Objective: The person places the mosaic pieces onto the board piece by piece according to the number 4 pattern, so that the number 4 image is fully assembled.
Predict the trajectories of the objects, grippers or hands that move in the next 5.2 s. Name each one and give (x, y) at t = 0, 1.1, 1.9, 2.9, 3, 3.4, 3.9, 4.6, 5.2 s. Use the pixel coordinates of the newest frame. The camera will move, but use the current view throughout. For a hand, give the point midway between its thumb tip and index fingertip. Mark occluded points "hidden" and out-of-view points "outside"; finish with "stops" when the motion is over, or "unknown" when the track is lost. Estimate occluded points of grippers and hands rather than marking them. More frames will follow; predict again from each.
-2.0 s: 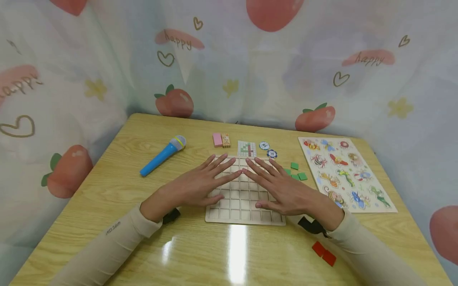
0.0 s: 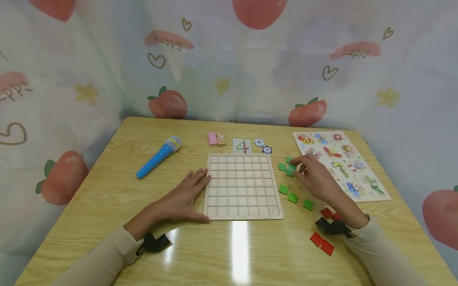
teal green square tile: (292, 168) (247, 158) stops
teal green square tile: (290, 173) (290, 173) (290, 173) (289, 172) (290, 172) (277, 171) (241, 167) stops
right hand: (293, 169) (248, 160) (290, 179) (292, 172) (292, 173) (277, 172) (242, 168) (250, 168) (289, 187)

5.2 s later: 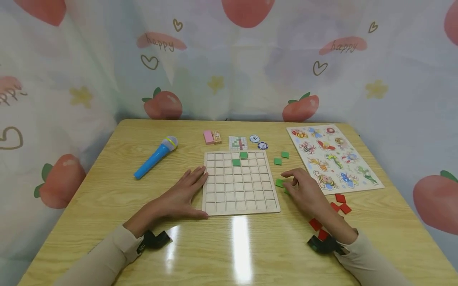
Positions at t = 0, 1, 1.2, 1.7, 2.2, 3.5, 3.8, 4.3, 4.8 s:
light green square tile: (280, 183) (267, 177) (250, 172) (227, 170) stops
light green square tile: hidden hidden hidden hidden hidden (286, 191) (258, 182) (221, 179) (219, 179)
right hand: (285, 181) (268, 180) (251, 176) (228, 173) (231, 172) (287, 193) (261, 186) (222, 181) (221, 182)

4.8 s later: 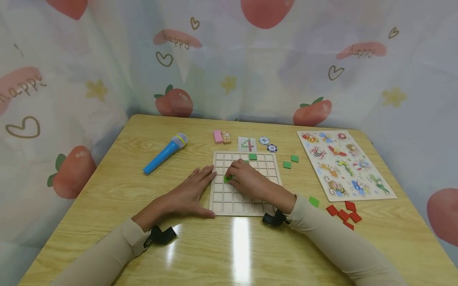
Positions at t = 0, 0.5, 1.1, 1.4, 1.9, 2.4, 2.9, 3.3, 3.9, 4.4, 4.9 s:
teal green square tile: (287, 164) (287, 164) (287, 164) (287, 164) (279, 164) (232, 186) stops
light green square tile: (314, 202) (314, 202) (314, 202) (314, 202) (314, 202) (314, 202) (314, 202) (314, 202) (314, 202) (313, 201) (272, 188)
right hand: (229, 182) (282, 155) (297, 156) (290, 163) (281, 167) (235, 190) (229, 190) (257, 184) (318, 195) (313, 205) (273, 192)

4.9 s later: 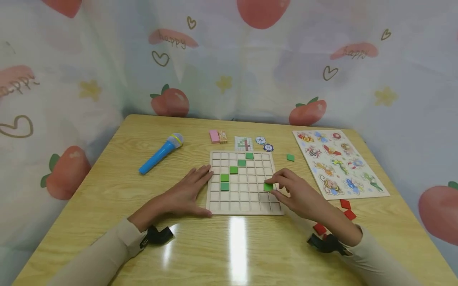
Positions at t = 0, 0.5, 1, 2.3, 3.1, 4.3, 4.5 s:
light green square tile: (268, 187) (234, 186) stops
teal green square tile: (291, 157) (291, 157) (291, 157) (291, 157) (251, 174) (243, 186) (243, 186)
right hand: (270, 191) (236, 190) (240, 184) (295, 158) (255, 176) (351, 195) (352, 205)

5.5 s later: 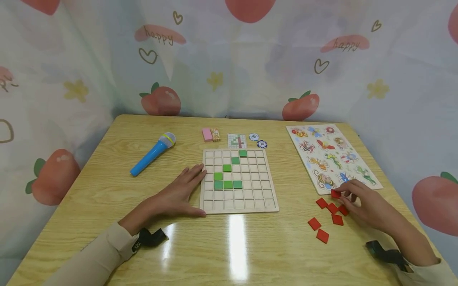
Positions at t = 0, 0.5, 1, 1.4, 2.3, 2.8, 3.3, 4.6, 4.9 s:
red square tile: (336, 194) (266, 163) (243, 160) stops
red square tile: (314, 224) (314, 224) (314, 224) (314, 224) (314, 224) (298, 201) (250, 170) (244, 168) (244, 168)
right hand: (340, 198) (271, 167) (244, 163) (256, 164) (318, 227) (303, 207) (254, 175) (312, 228) (318, 239)

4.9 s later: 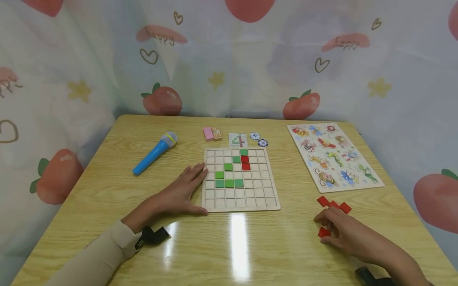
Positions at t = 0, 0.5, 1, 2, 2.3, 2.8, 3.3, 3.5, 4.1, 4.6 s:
red square tile: (324, 233) (303, 204) (250, 174) (246, 173) stops
red square tile: (323, 201) (323, 201) (323, 201) (323, 201) (323, 201) (321, 200) (319, 199) (320, 200) (281, 182) (247, 182)
right hand: (320, 236) (300, 210) (251, 181) (270, 173) (324, 183) (323, 203) (321, 204) (321, 204) (282, 188) (248, 187)

